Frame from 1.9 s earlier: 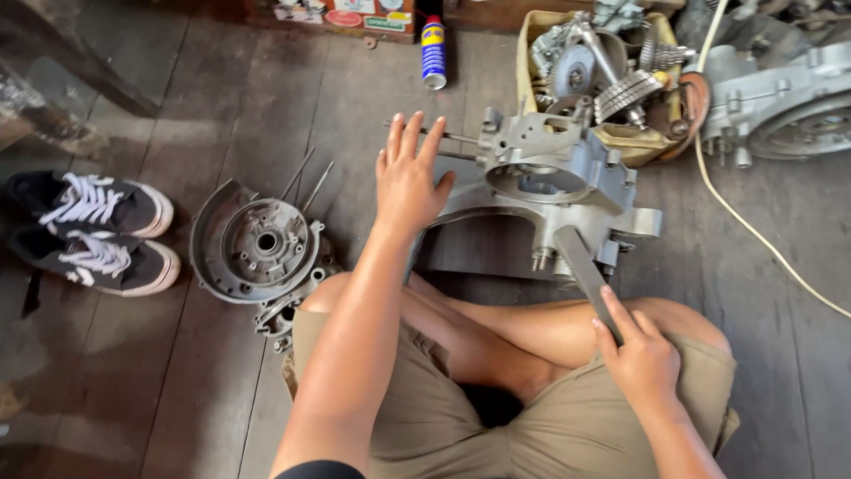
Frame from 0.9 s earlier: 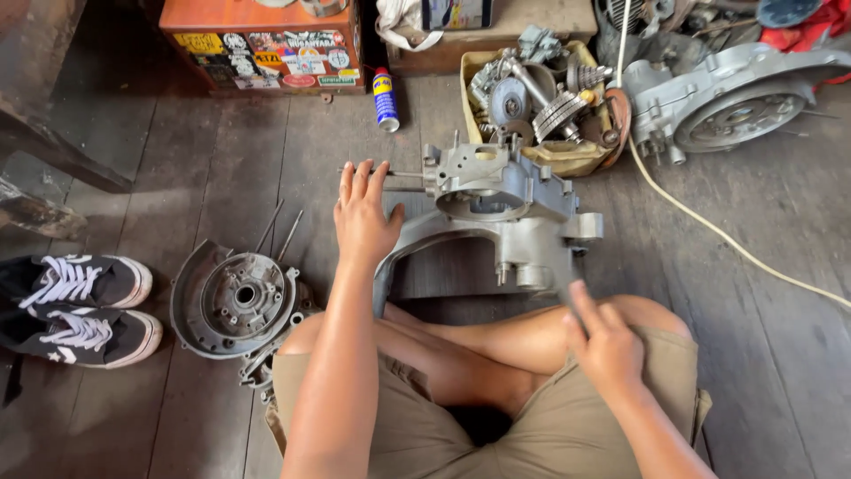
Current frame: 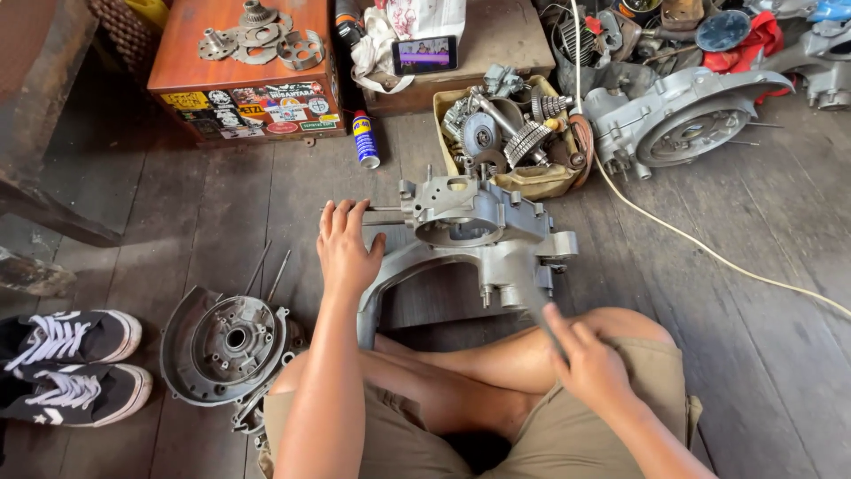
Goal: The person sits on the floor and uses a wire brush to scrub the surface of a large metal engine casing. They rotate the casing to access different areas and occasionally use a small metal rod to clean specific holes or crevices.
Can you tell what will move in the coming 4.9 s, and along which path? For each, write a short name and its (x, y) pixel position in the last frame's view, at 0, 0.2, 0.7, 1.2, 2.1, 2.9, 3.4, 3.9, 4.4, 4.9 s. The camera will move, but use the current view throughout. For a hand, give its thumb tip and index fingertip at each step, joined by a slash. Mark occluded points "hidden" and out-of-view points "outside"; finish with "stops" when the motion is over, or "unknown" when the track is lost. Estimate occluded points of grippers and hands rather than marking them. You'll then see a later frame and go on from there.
flat gray metal file: (541, 306) (542, 306) (524, 312) (535, 304) (550, 294) (537, 306) (547, 296) (552, 293) (545, 304) (531, 310)
right hand: (553, 351)/(552, 306) (552, 348)/(555, 306) (542, 357)/(535, 323) (549, 348)/(543, 310) (558, 342)/(558, 305) (554, 349)/(551, 310) (557, 341)/(555, 305) (562, 340)/(567, 305) (558, 348)/(559, 311) (555, 352)/(549, 315)

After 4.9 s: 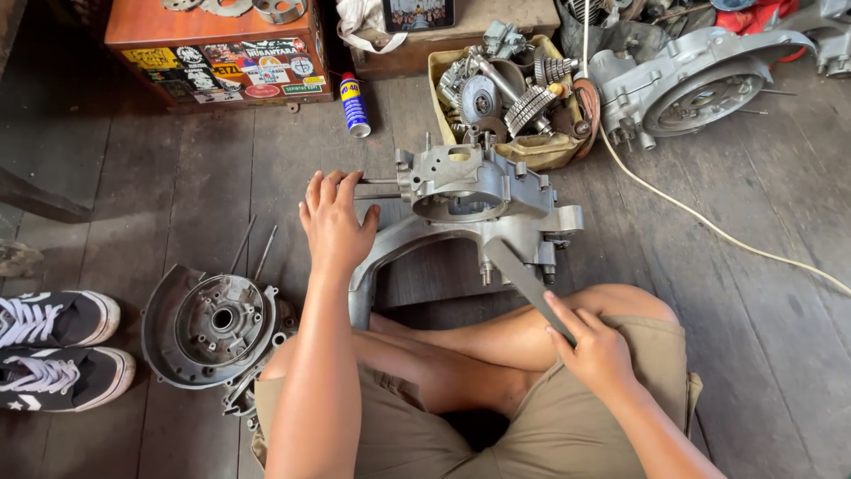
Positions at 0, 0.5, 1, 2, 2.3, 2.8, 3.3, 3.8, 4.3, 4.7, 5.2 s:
flat gray metal file: (531, 289) (538, 284) (561, 280) (555, 226) (548, 270) (549, 263) (531, 197) (512, 228) (502, 218) (484, 207) (492, 180)
left hand: (373, 212)/(357, 177) (375, 214)/(358, 178) (372, 214)/(357, 179) (375, 209)/(358, 178) (373, 208)/(359, 177) (370, 201)/(359, 181) (380, 206)/(365, 193) (382, 211)/(362, 189) (385, 210)/(362, 198) (375, 211)/(356, 197) (373, 209)/(352, 195)
right hand: (555, 331)/(550, 295) (558, 324)/(552, 293) (571, 331)/(577, 290) (539, 251)/(560, 213) (534, 305)/(559, 261) (540, 295)/(560, 253) (534, 239)/(532, 187) (520, 297)/(515, 231) (548, 268)/(508, 222) (528, 258)/(493, 208) (546, 222)/(500, 177)

